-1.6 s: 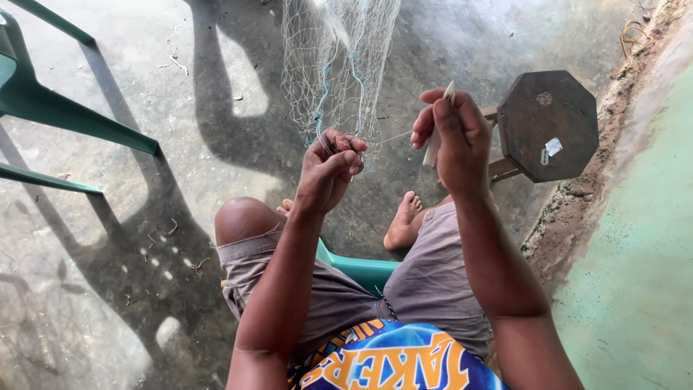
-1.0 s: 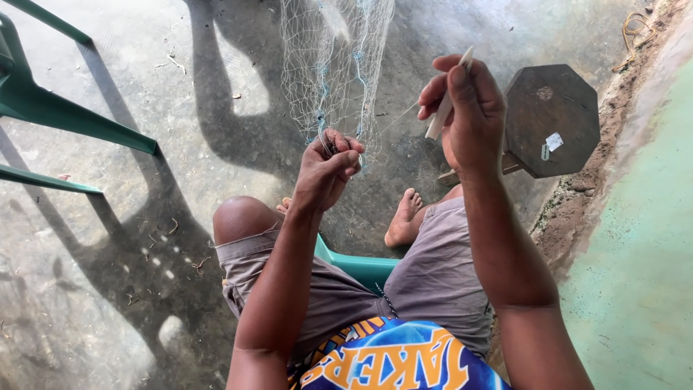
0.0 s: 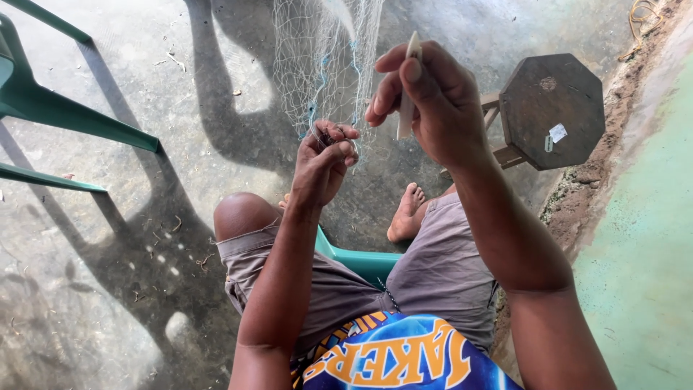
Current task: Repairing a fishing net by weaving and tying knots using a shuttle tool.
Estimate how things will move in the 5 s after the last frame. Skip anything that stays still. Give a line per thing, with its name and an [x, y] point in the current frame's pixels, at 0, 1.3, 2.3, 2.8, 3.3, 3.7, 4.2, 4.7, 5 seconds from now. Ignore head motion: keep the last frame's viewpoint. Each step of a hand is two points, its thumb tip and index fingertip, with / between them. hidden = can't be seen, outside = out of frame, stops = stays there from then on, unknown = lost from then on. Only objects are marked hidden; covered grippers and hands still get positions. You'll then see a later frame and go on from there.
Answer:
white fishing net with blue cord: [327, 63] [325, 68] [321, 67] [320, 66] [326, 67] [320, 67] [310, 68] [317, 64] [324, 57]
white netting shuttle: [409, 87] [428, 76] [412, 153] [398, 164] [411, 154] [416, 141] [398, 135] [402, 136] [385, 156]
left hand: [349, 147]/[335, 139] [359, 145]/[338, 141] [360, 149]/[339, 146] [355, 144]/[340, 146] [359, 148]/[344, 149] [357, 143]/[338, 145] [353, 136]/[330, 138] stops
right hand: [409, 69]/[383, 72] [433, 43]/[406, 53] [393, 160]/[388, 153] [381, 168]/[375, 169] [390, 159]/[382, 160] [392, 142]/[387, 143] [372, 137]/[366, 138] [380, 131]/[377, 130] [395, 128]/[378, 123]

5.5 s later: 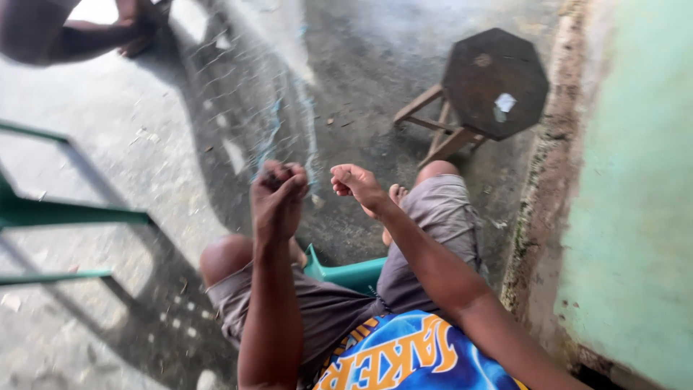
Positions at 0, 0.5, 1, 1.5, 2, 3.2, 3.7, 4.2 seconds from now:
white fishing net with blue cord: [265, 103] [289, 66] [285, 60] [265, 57] [252, 76] [274, 89] [274, 94] [276, 97]
white netting shuttle: [316, 199] [336, 168] [334, 168] [331, 168] hidden hidden hidden hidden
metal razor blade: [499, 115] [499, 115] [480, 127] [489, 99] [353, 121] [331, 144] stops
left hand: [304, 179]/[284, 178] [300, 161]/[276, 159] [311, 146]/[292, 146] [315, 141]/[295, 143] [318, 149]/[298, 151] [331, 146]/[314, 148] [332, 150]/[314, 149] [331, 153]/[315, 151]
right hand: [336, 170]/[333, 170] [479, 130]/[501, 120] [473, 138]/[487, 124] [488, 104]/[494, 103] [355, 128]/[354, 114] [333, 147]/[336, 141] stops

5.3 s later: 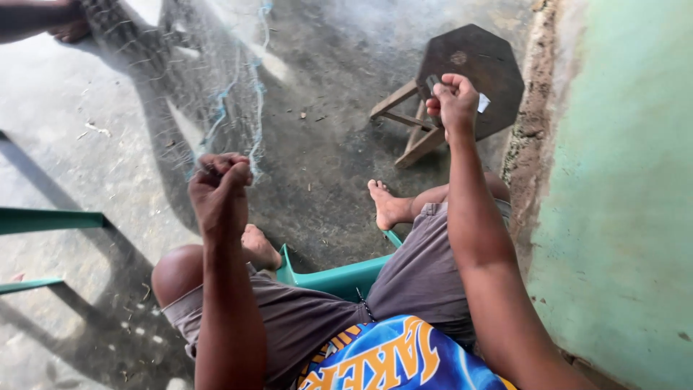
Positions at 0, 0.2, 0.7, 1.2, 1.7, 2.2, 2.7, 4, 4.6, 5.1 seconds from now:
white fishing net with blue cord: [206, 87] [204, 85] [232, 125] [208, 101] [64, 85] [98, 77] [164, 58] [178, 59] [176, 43] [173, 52]
white netting shuttle: hidden [262, 175] [305, 181] [344, 187] [331, 158] [302, 150] [273, 113] [255, 149] [258, 139] [258, 135]
metal razor blade: [434, 83] [455, 87] [445, 98] stops
left hand: [247, 164]/[227, 173] [244, 169]/[223, 176] [242, 186]/[233, 186] [228, 167]/[218, 173] [156, 176]/[140, 190] [143, 179]/[139, 183] [208, 150]/[201, 135] [221, 123]/[221, 106] [226, 119]/[225, 100] [228, 119]/[228, 104]
right hand: [437, 85]/[443, 79] [460, 85]/[467, 85] [325, 188]/[331, 148] [337, 195]/[329, 184] [328, 168]/[313, 154] [303, 159]/[289, 148] [276, 112]/[249, 107] [258, 150]/[256, 142] [258, 136]/[258, 130] [257, 129]/[258, 124]

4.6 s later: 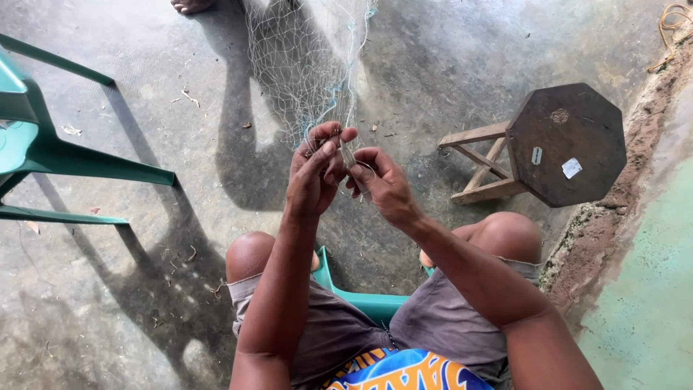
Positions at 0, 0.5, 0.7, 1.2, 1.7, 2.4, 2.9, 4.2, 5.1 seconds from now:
white fishing net with blue cord: [309, 67] [306, 76] [301, 77] [306, 77] [316, 82] [301, 101] [305, 100] [308, 95] [317, 88]
white netting shuttle: [352, 168] [354, 165] [355, 165] [361, 154] [377, 138] [410, 188] [342, 246] [358, 172] [376, 197]
left hand: [331, 145]/[334, 126] [334, 147]/[337, 132] [329, 146]/[332, 133] [336, 147]/[338, 136] [345, 151]/[348, 145] [320, 168]/[319, 160] [340, 184]/[328, 165] [339, 174]/[328, 160] [350, 163]/[340, 155]
right hand: [354, 166]/[353, 158] [355, 160]/[356, 154] [354, 161]/[355, 155] [362, 152]/[364, 142] [369, 138]/[366, 133] [399, 197]/[391, 191] [342, 242]/[331, 238] [362, 174]/[357, 168] [370, 211]/[358, 199]

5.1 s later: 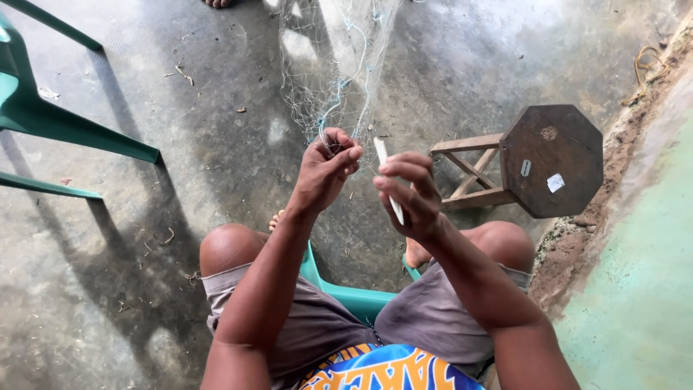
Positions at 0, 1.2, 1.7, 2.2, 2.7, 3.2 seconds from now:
white fishing net with blue cord: [334, 70] [311, 89] [304, 110] [299, 107] [307, 104] [309, 109]
white netting shuttle: [389, 181] [355, 230] [337, 233] [350, 219] [343, 224] [344, 226]
left hand: [358, 150]/[348, 140] [320, 149]/[322, 145] [309, 163]/[311, 160] [312, 166]/[311, 152] [332, 167]/[320, 154] [330, 173]/[319, 165]
right hand: [381, 195]/[371, 182] [349, 227]/[339, 222] [336, 231]/[326, 229] [341, 222]/[332, 217] [335, 226]/[326, 224] [341, 228]/[327, 228]

